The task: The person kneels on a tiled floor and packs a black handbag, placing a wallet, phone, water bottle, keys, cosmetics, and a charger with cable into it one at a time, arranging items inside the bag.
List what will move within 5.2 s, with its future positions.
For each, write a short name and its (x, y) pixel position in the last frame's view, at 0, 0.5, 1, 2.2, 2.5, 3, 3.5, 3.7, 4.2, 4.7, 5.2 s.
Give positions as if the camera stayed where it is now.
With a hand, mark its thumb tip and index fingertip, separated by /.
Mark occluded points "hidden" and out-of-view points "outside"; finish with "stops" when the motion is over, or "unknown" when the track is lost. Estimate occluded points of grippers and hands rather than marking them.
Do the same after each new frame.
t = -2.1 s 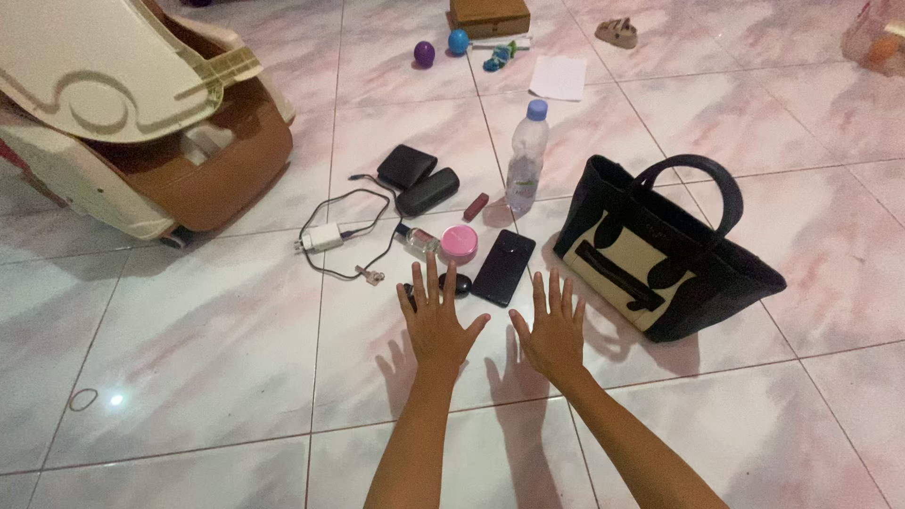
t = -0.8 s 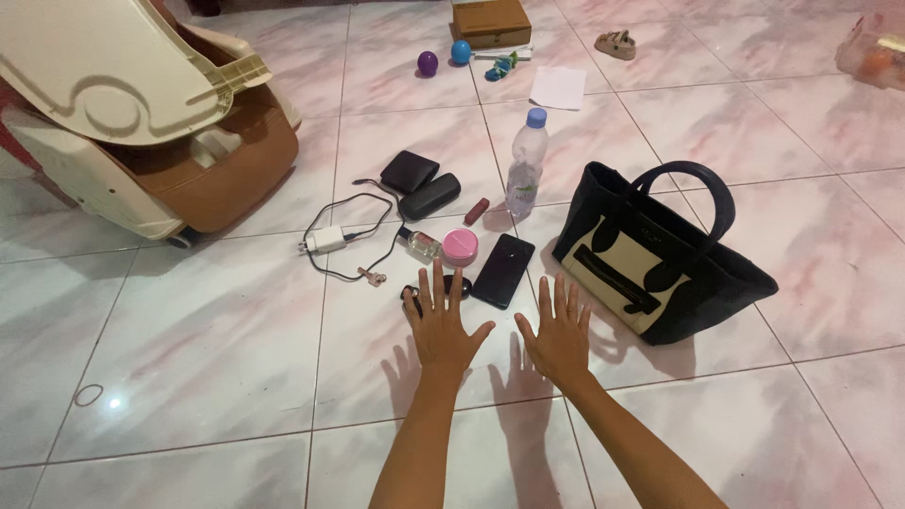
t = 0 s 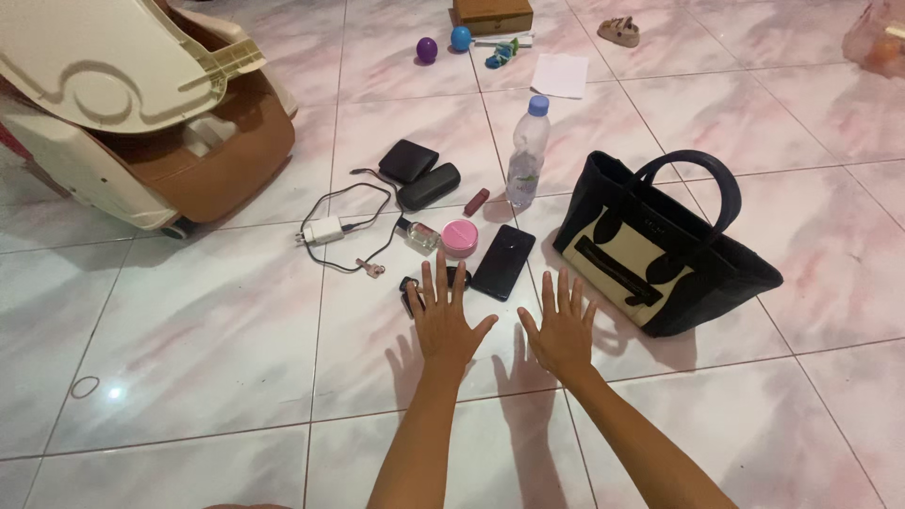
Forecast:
black and cream handbag: (660, 252) (660, 252) (660, 252) (654, 256) (655, 258) (645, 262) (631, 272) (631, 273) (641, 279) (644, 271) (641, 283)
left hand: (498, 320)/(461, 260) (497, 322)/(462, 261) (527, 310)/(492, 255) (679, 306)/(691, 247) (666, 289)/(683, 249) (613, 305)/(615, 294) (612, 324)/(606, 325) (604, 322)/(606, 323) (637, 322)/(631, 305) (618, 324)/(618, 327) (644, 347)/(645, 347)
right hand: (521, 312)/(548, 275) (520, 312)/(547, 275) (561, 298)/(581, 265) (730, 269)/(742, 271) (708, 288)/(722, 283) (703, 266)/(722, 264) (705, 250)/(719, 255) (706, 254)/(717, 259) (706, 277)/(717, 269) (706, 232)/(719, 239) (694, 232)/(711, 238)

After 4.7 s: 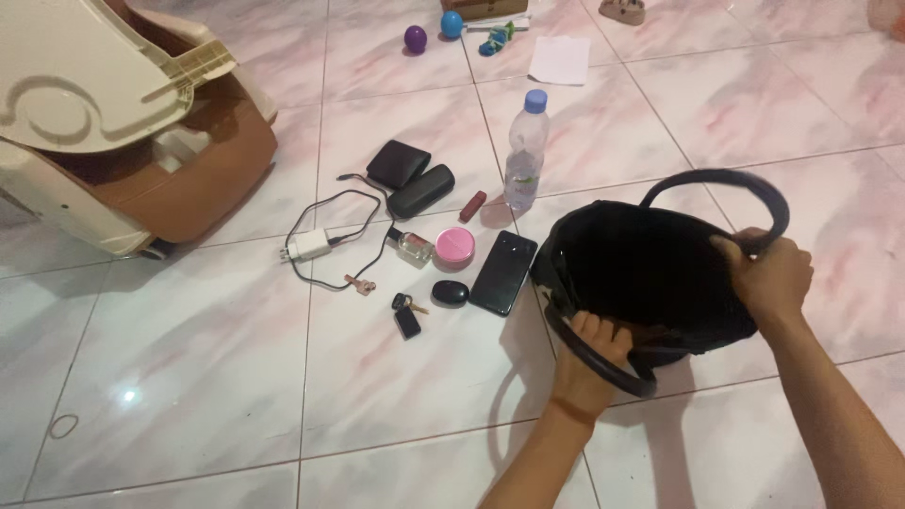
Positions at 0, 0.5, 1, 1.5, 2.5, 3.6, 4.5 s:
black and cream handbag: (645, 283) (642, 295) (641, 292) (639, 297) (649, 302) (650, 287) (652, 291)
left hand: (617, 348)/(616, 351) (645, 374)/(646, 374) (640, 370)/(638, 365) (641, 373)/(637, 374) (642, 372)/(645, 374) (639, 355)/(646, 350) (640, 366)/(652, 313)
right hand: (712, 240)/(727, 246) (699, 239)/(718, 244) (700, 237)/(717, 245) (700, 248)/(716, 256) (717, 259)/(726, 258) (721, 242)/(733, 245) (712, 257)/(731, 248)

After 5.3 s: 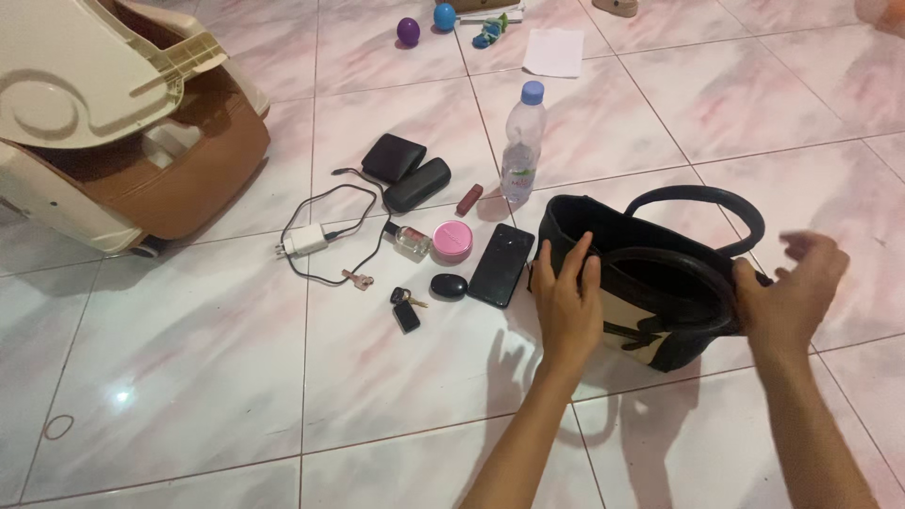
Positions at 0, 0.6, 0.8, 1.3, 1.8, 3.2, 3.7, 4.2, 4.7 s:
black and cream handbag: (648, 283) (652, 284) (656, 283) (644, 276) (634, 273) (648, 264) (652, 269) (657, 277) (651, 289)
clear water bottle with blue cap: (522, 146) (522, 146) (522, 146) (522, 146) (522, 146) (523, 162) (527, 177) (539, 163) (603, 194)
left hand: (595, 259)/(590, 236) (602, 261)/(592, 273) (607, 276)/(586, 269) (615, 272)/(578, 195) (619, 259)/(569, 182) (611, 252)/(588, 204) (614, 271)/(581, 225) (617, 269)/(573, 199) (609, 272)/(569, 214)
right hand: (736, 265)/(788, 241) (687, 278)/(739, 230) (691, 275)/(742, 224) (694, 259)/(715, 231) (618, 165)/(634, 147) (529, 142)/(539, 113) (537, 164)/(557, 146) (568, 150)/(596, 143) (677, 186)/(693, 188)

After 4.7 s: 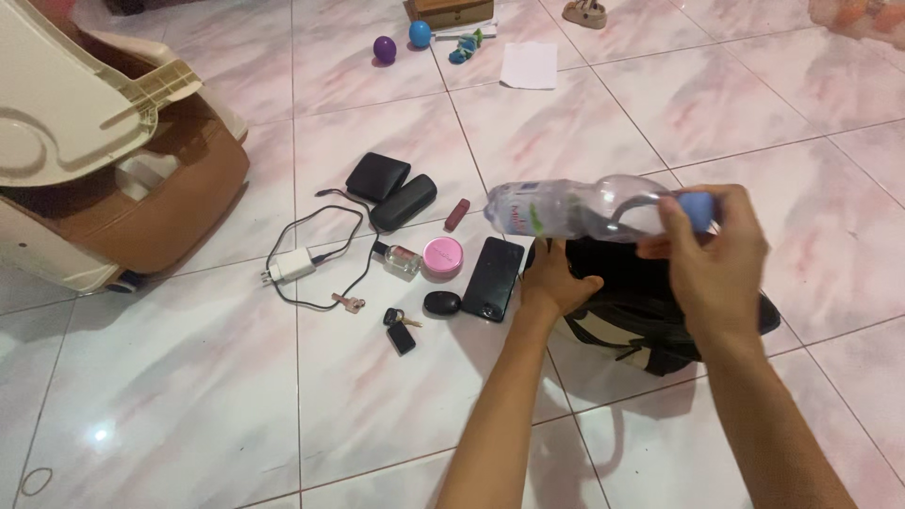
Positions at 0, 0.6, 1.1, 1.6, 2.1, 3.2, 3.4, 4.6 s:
clear water bottle with blue cap: (594, 209) (679, 239) (682, 266) (659, 267) (655, 270) (643, 280) (643, 281) (630, 288)
left hand: (602, 282)/(559, 226) (602, 285)/(587, 239) (596, 288)/(556, 203) (573, 252)/(568, 220) (592, 298)/(597, 270) (586, 295)/(590, 274) (588, 296)/(590, 276) (587, 302)/(593, 282)
right hand: (667, 200)/(681, 201) (784, 247)/(786, 248) (777, 270)/(775, 274) (736, 279)/(734, 284) (706, 271)/(709, 276) (683, 286)/(696, 283) (684, 288)/(696, 285) (679, 293)/(683, 297)

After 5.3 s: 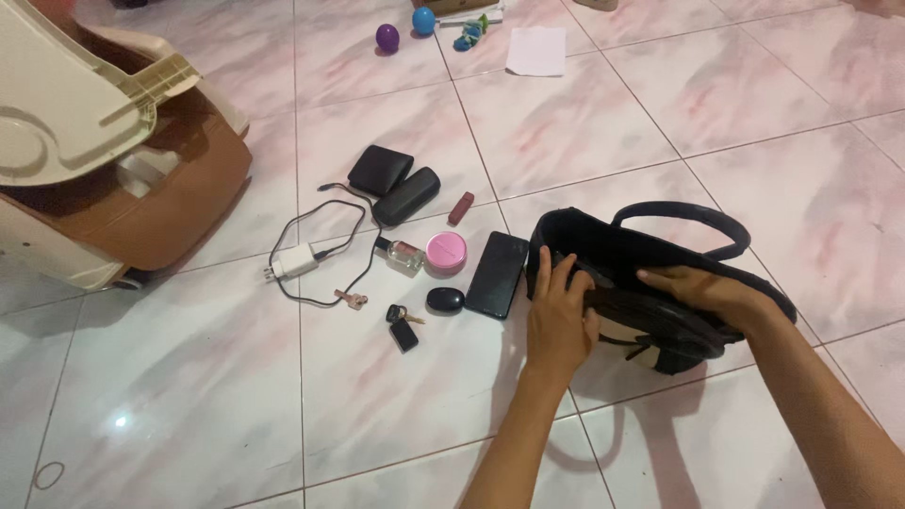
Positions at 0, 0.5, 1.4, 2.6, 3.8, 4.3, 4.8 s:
black and cream handbag: (651, 291) (654, 296) (653, 302) (658, 267) (660, 257) stops
left hand: (589, 313)/(590, 287) (576, 341)/(599, 338) (585, 349)/(604, 337) (604, 328)/(616, 314) (616, 302)/(597, 252) (548, 329)/(544, 290) (328, 391)/(309, 375)
right hand: (642, 277)/(649, 284) (673, 235)/(654, 254) (623, 305)/(624, 312) (645, 229)/(646, 212) (712, 285)/(738, 267) (719, 283)/(742, 264) (760, 271)/(737, 254)

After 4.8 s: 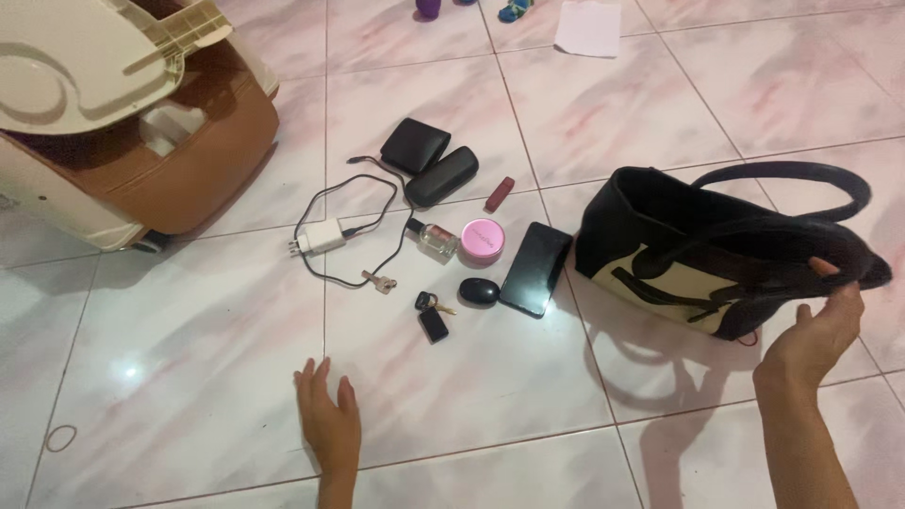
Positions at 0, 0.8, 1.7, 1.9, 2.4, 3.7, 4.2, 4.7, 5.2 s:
black and cream handbag: (714, 257) (713, 254) (708, 264) (708, 264) (708, 264) (708, 264) (708, 264) (708, 264) (696, 270)
black glasses case: (441, 177) (441, 177) (441, 177) (441, 177) (442, 170) (474, 173) (507, 184) (551, 181) (646, 178)
left hand: (345, 377)/(326, 359) (404, 318)/(367, 278) (401, 310)/(361, 273) (402, 308)/(361, 271) (400, 306)/(358, 271) (398, 306)/(359, 270) (400, 315)/(366, 278) (456, 277)/(431, 242) (652, 233)/(658, 197)
right hand: (843, 291)/(814, 269) (740, 287)/(830, 300) (466, 223)/(477, 181) (436, 214)/(442, 177) (410, 204)/(412, 168) (488, 164)/(490, 159) (529, 178)/(528, 172) (584, 176)/(565, 175) (705, 172)/(680, 163)

